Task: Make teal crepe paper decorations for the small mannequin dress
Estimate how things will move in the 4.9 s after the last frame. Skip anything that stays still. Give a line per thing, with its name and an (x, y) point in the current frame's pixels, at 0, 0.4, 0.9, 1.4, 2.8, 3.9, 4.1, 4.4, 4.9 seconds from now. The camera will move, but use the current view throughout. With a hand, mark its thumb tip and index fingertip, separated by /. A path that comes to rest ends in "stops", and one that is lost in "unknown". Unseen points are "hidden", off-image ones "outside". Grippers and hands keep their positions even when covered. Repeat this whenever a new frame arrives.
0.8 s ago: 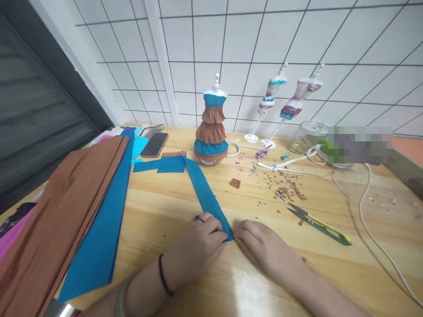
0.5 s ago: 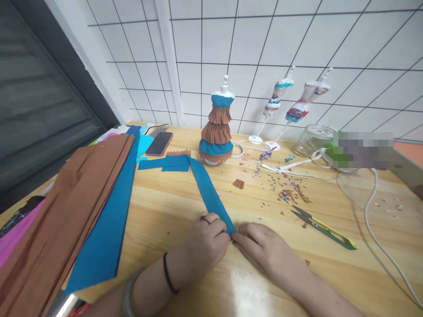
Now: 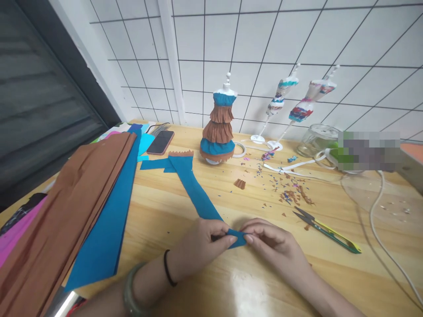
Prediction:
left hand: (234, 239)/(231, 249) (239, 237)/(237, 236) (236, 234)/(235, 233) (231, 238)/(234, 239) (234, 247)/(241, 245) (232, 235)/(235, 236) stops
right hand: (246, 237)/(242, 240) (244, 239)/(242, 237) (248, 237)/(244, 239) (249, 238)/(244, 238) (247, 243)/(241, 232) (249, 240)/(245, 246) (245, 241)/(243, 241) (244, 240)/(241, 236) (246, 239)/(237, 237)

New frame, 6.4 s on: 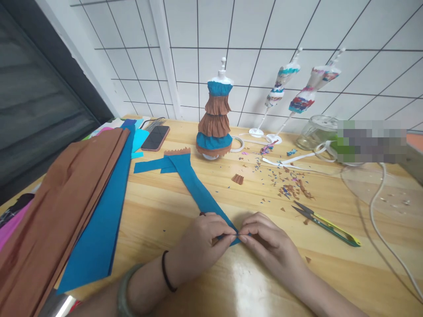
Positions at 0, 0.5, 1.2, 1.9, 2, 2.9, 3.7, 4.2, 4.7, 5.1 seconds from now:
long teal crepe paper strip: (206, 201) (204, 201) (202, 198) (186, 185) (178, 181) (207, 215) (225, 181) stops
small pleated brown paper scrap: (237, 179) (237, 179) (237, 179) (254, 166) (256, 167) (256, 167) hidden hidden hidden hidden
left hand: (234, 236)/(239, 242) (230, 233)/(234, 241) (229, 228)/(231, 238) (174, 181)/(179, 183) (163, 176)/(171, 173) (225, 198)/(223, 203) (241, 164)/(240, 166) (234, 162)/(239, 159) (229, 164)/(238, 163) (238, 165)/(235, 167)
right hand: (243, 236)/(239, 238) (244, 234)/(240, 236) (245, 232)/(239, 230) (237, 183)/(231, 169) (230, 192)/(224, 175) (252, 189)/(240, 174) (247, 167)/(244, 159) (250, 169)/(246, 166) stops

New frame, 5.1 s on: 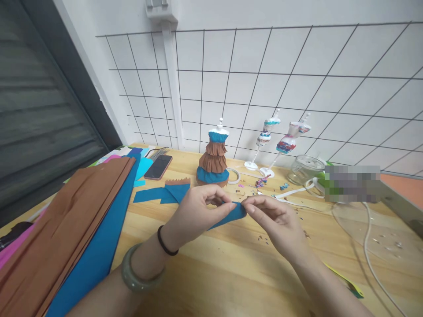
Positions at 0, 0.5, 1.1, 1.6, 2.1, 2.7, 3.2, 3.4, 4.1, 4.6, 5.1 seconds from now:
long teal crepe paper strip: (225, 218) (220, 213) (230, 217) (226, 213) (230, 212) (230, 213) (227, 216) (226, 217) (224, 217) stops
left hand: (234, 205)/(232, 205) (239, 212)/(241, 201) (235, 204)/(240, 207) (229, 196)/(234, 196) (236, 207)/(238, 199) (235, 206)/(237, 198) (232, 205)/(237, 204) (232, 205)/(237, 204) (234, 205)/(238, 203) (231, 205)/(235, 201) (228, 200)/(233, 199)

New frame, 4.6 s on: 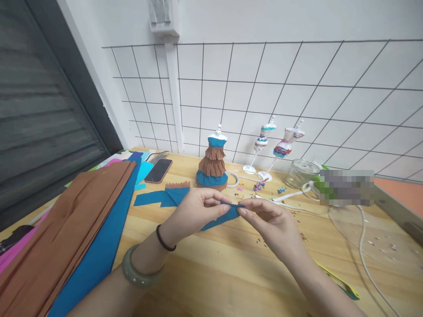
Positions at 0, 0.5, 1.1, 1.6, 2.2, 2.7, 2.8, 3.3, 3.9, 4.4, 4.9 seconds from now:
left hand: (230, 207)/(233, 203) (226, 203)/(231, 202) (225, 204)/(231, 203) (231, 208)/(230, 197) (231, 208)/(242, 209) (228, 207)/(238, 212) (228, 208)/(238, 211) (227, 207)/(229, 219) (225, 202)/(232, 203) (230, 209)/(232, 204) (230, 207)/(234, 208)
right hand: (241, 210)/(239, 207) (244, 208)/(241, 206) (245, 208)/(241, 206) (243, 212)/(245, 204) (242, 214)/(243, 199) (240, 214)/(241, 200) (240, 213)/(241, 200) (240, 212)/(240, 201) (239, 211)/(232, 209) (239, 212)/(233, 204) (240, 211)/(234, 209)

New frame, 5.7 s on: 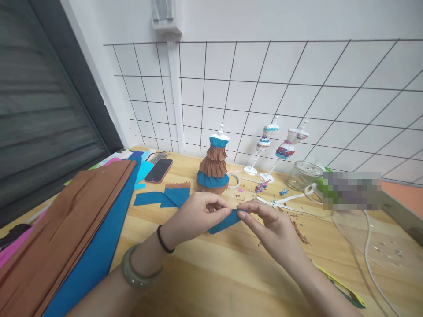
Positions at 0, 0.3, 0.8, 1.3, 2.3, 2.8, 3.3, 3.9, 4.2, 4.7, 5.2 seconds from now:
left hand: (231, 208)/(232, 215) (230, 211)/(234, 208) (226, 205)/(233, 203) (226, 207)/(233, 207) (233, 213)/(237, 205) (231, 208)/(233, 220) (228, 205)/(235, 203) (234, 214)/(236, 206) (233, 212)/(237, 210) (232, 211)/(233, 216) (231, 212)/(230, 213)
right hand: (240, 213)/(238, 212) (241, 213)/(239, 210) (243, 212)/(240, 209) (244, 212)/(240, 210) (241, 213)/(245, 203) (242, 212)/(241, 207) (240, 215)/(236, 208) (239, 214)/(235, 210) (239, 214)/(236, 213) stops

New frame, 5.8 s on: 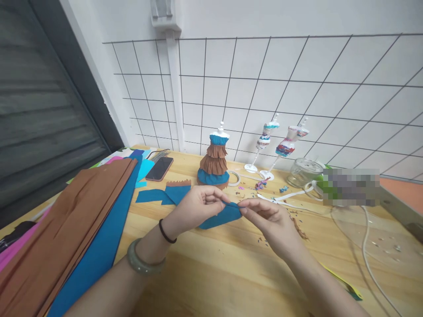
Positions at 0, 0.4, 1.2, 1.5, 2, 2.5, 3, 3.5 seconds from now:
left hand: (225, 205)/(230, 204) (223, 205)/(229, 204) (229, 208)/(230, 204) (234, 211)/(237, 208) (231, 207)/(232, 218) (229, 205)/(236, 205) (232, 211)/(235, 205) (232, 210)/(232, 209)

